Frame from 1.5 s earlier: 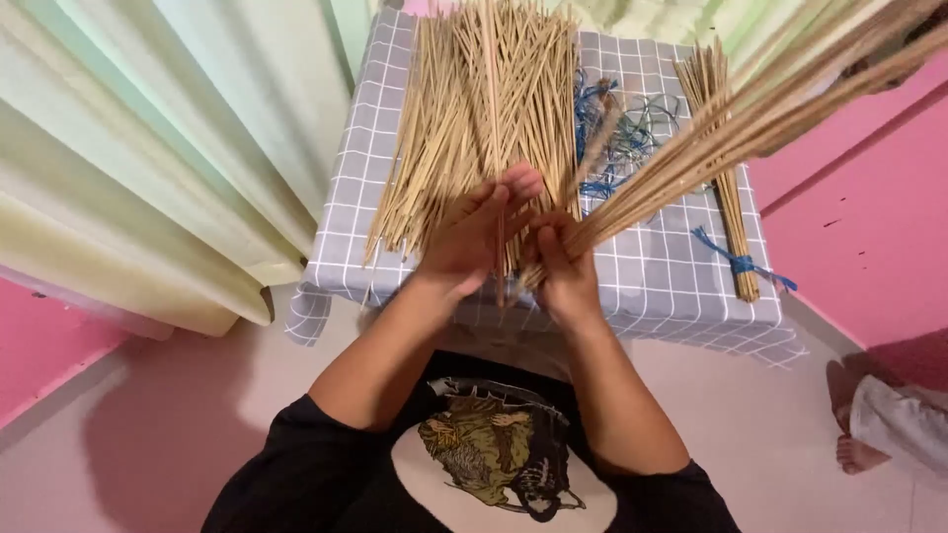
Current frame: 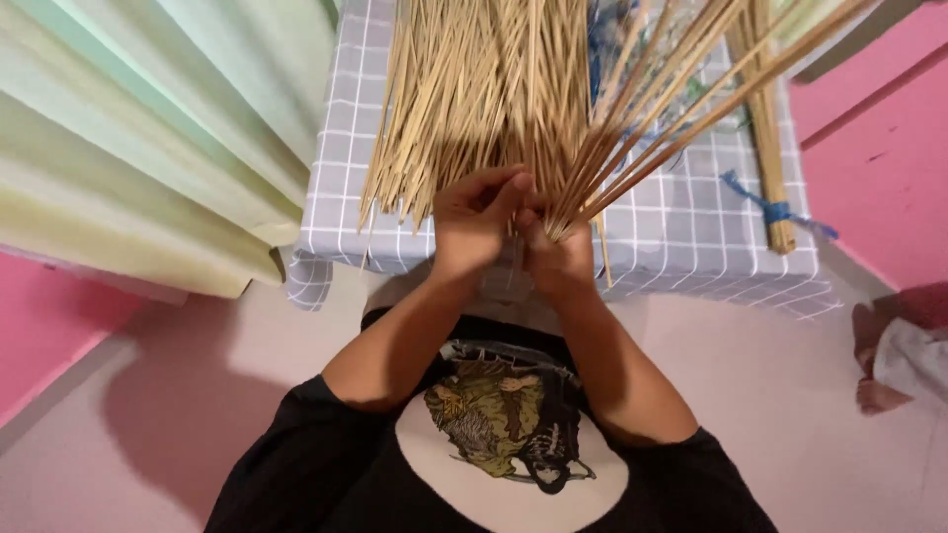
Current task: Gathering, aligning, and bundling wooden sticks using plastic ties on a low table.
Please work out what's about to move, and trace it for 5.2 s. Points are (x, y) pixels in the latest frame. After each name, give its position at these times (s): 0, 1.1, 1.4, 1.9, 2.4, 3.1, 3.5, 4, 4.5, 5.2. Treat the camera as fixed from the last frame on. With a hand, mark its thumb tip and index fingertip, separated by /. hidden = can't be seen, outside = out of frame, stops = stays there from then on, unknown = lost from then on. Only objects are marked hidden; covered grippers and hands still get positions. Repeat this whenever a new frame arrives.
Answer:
untied bundle of wooden sticks: (659, 96) (763, 54) (701, 64) (820, 133) (799, 77) (804, 92) (811, 85) (676, 60) (680, 67) (784, 63)
few thin wooden sticks: (530, 118) (523, 81) (599, 99) hidden hidden hidden hidden hidden hidden hidden
thin wooden stick: hidden hidden hidden hidden (387, 98) (375, 80) (305, 58) (478, 86) (568, 133) hidden
left hand: (529, 176)/(523, 166) (525, 160)/(532, 157) (549, 193)/(555, 184) (379, 161)/(385, 156) (375, 129)/(367, 125) (365, 118)/(359, 123) (290, 97)/(308, 111) (484, 108)/(503, 97) (532, 175)/(553, 141) (390, 114)/(378, 111)
right hand: (523, 208)/(520, 217) (577, 162)/(576, 177) (540, 193)/(558, 165) (772, 123)/(755, 152) (674, 163)/(669, 190) (673, 163)/(665, 200) (685, 161)/(669, 196) (512, 212)/(520, 202) (564, 198)/(548, 249) (669, 150)/(652, 194)

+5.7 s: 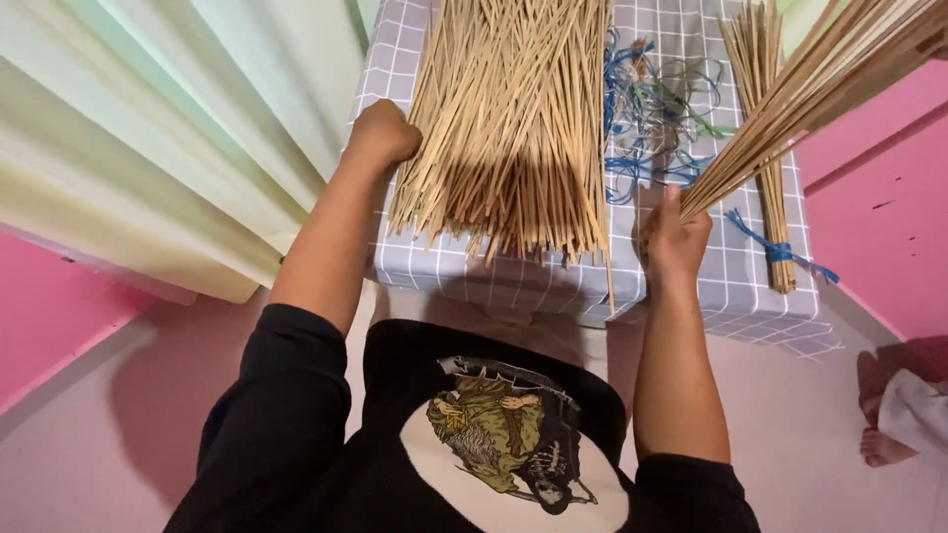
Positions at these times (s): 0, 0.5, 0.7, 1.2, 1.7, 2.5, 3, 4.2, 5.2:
untied bundle of wooden sticks: (792, 107) (785, 124) (779, 130) (784, 131) (612, 126) (770, 158) (786, 130) (752, 143) (738, 128)
thin wooden stick: (412, 101) (400, 96) (385, 91) (371, 86) (537, 151) hidden hidden hidden hidden
few thin wooden sticks: hidden hidden hidden hidden hidden hidden hidden (392, 111) (632, 121)
left hand: (411, 134)/(395, 134) (390, 124)/(390, 132) (381, 115)/(377, 127) (363, 121)/(386, 104) (531, 178)/(547, 153) (516, 227)/(529, 195) (368, 154)/(370, 149) (386, 134)/(394, 146) (583, 208)/(586, 242)
right hand: (679, 184)/(659, 223) (679, 189)/(668, 219) (677, 189)/(665, 222) (684, 187)/(673, 216) (520, 242)/(517, 233) (639, 221)/(623, 253) (681, 185)/(678, 200) (677, 193)/(666, 226) (590, 192)/(579, 221)

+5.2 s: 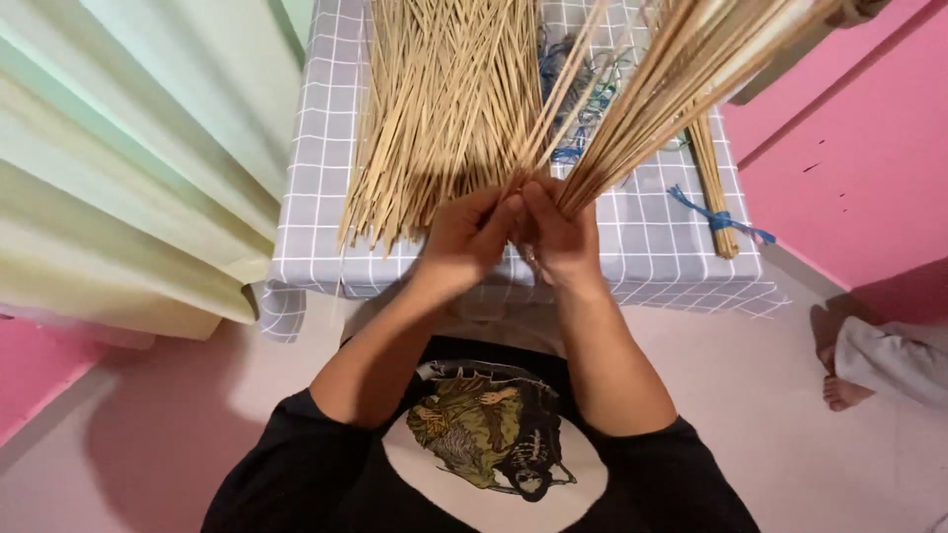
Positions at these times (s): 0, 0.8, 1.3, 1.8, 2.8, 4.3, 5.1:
untied bundle of wooden sticks: (652, 104) (683, 87) (700, 117) (703, 123) (688, 89) (428, 131) (601, 141)
few thin wooden sticks: (555, 107) (503, 130) (560, 151) (586, 170) hidden hidden hidden
left hand: (521, 194)/(528, 226) (491, 194)/(503, 220) (496, 206)/(495, 245) (531, 246)/(525, 218) (584, 214)/(574, 169) (485, 150)/(484, 200) (509, 247)/(517, 176)
right hand: (529, 180)/(522, 208) (565, 178)/(556, 190) (560, 180)/(547, 197) (586, 176)/(554, 170) (624, 150)/(617, 182) (498, 238)/(488, 236) (535, 251)/(547, 271)

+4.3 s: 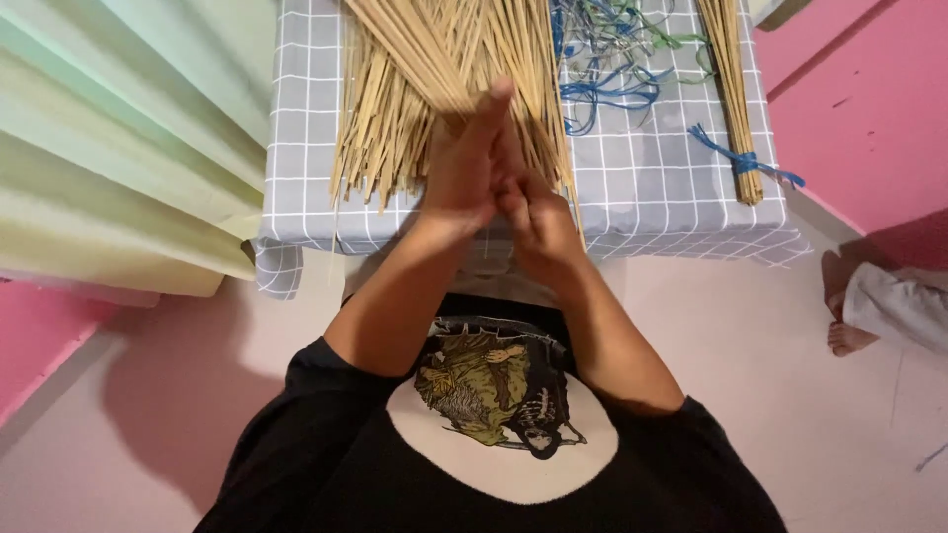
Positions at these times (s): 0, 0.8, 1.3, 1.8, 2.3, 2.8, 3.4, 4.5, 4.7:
untied bundle of wooden sticks: (432, 71) (629, 82) (771, 66) (765, 67) (773, 68) (752, 39) (728, 29) (705, 42) (677, 34)
few thin wooden sticks: hidden hidden hidden (349, 61) (308, 44) (375, 53) (607, 84) (583, 80) (573, 73)
left hand: (499, 92)/(496, 151) (524, 206)/(533, 124) (359, 88)/(338, 98) (334, 104)/(323, 93) (300, 111)/(293, 112) (354, 97)/(393, 100) (496, 103)/(519, 124) (511, 89)/(541, 83) (528, 86)/(564, 85)
right hand: (509, 195)/(499, 192) (550, 209)/(562, 231) (697, 101)/(688, 144) (677, 114)/(673, 138) (679, 115)/(676, 138) (635, 105)/(614, 100) (598, 95)/(581, 116) (555, 148)/(544, 139) (551, 137)/(534, 134)

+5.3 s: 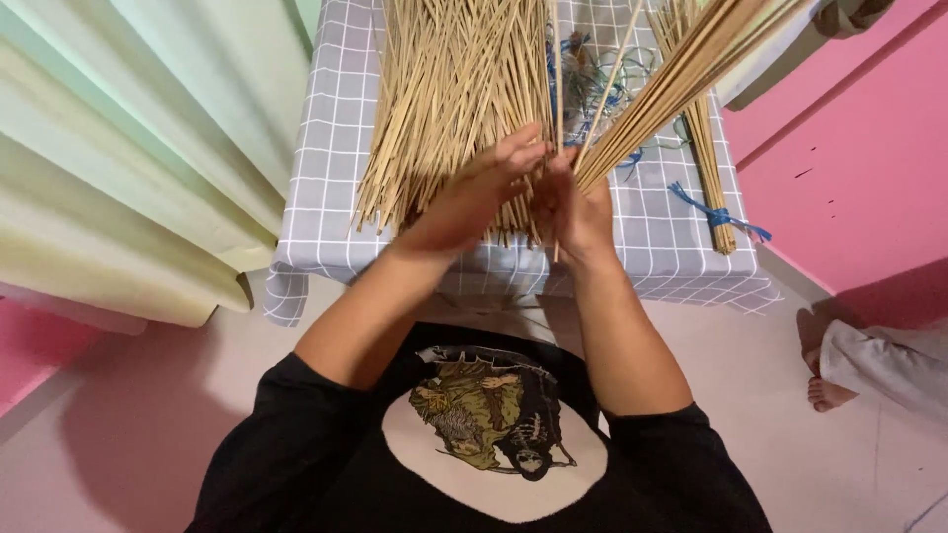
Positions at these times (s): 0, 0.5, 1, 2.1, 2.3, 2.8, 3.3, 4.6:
untied bundle of wooden sticks: (667, 92) (614, 94) (688, 73) (762, 86) (770, 102) (765, 137) (725, 146) (699, 101)
left hand: (522, 146)/(540, 118) (579, 193)/(578, 202) (729, 107)/(689, 118) (667, 175)/(663, 171) (644, 192)/(637, 195) (611, 258)/(595, 241) (579, 267)/(561, 282) (449, 82)/(453, 101)
right hand: (564, 156)/(558, 168) (525, 225)/(523, 218) (595, 164)/(590, 151) (792, 53)/(781, 38) (748, 101)/(721, 115) (729, 156)/(681, 181) (652, 189)/(633, 212) (619, 165)/(616, 193)

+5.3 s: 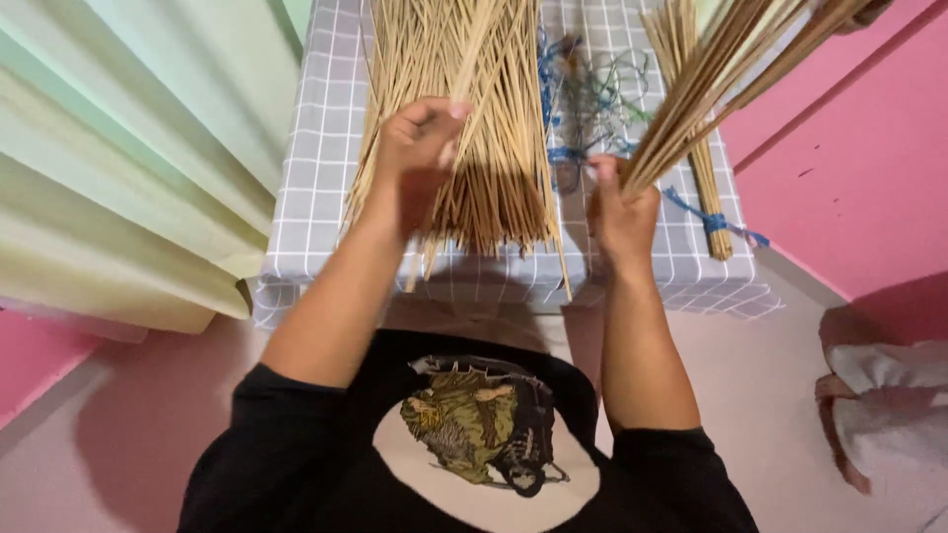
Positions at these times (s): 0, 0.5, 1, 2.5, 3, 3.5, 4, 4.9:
untied bundle of wooden sticks: (696, 92) (551, 121) (567, 129) (516, 134) (565, 136) (714, 109) (683, 109) (688, 106)
few thin wooden sticks: (464, 81) (468, 122) (442, 123) (471, 113) hidden hidden hidden hidden
left hand: (461, 109)/(461, 114) (468, 145)/(479, 147) (440, 139)/(461, 143) (452, 141)/(482, 140) (468, 142)/(436, 77) (351, 126)/(352, 116) (386, 124)/(359, 130) (368, 108)/(370, 116)
right hand: (603, 164)/(591, 162) (480, 212)/(480, 217) (506, 202)/(505, 182) (468, 228)/(469, 207) (513, 224)/(509, 211) (617, 155)/(620, 168) (609, 167)/(607, 182) (610, 172)/(606, 188)

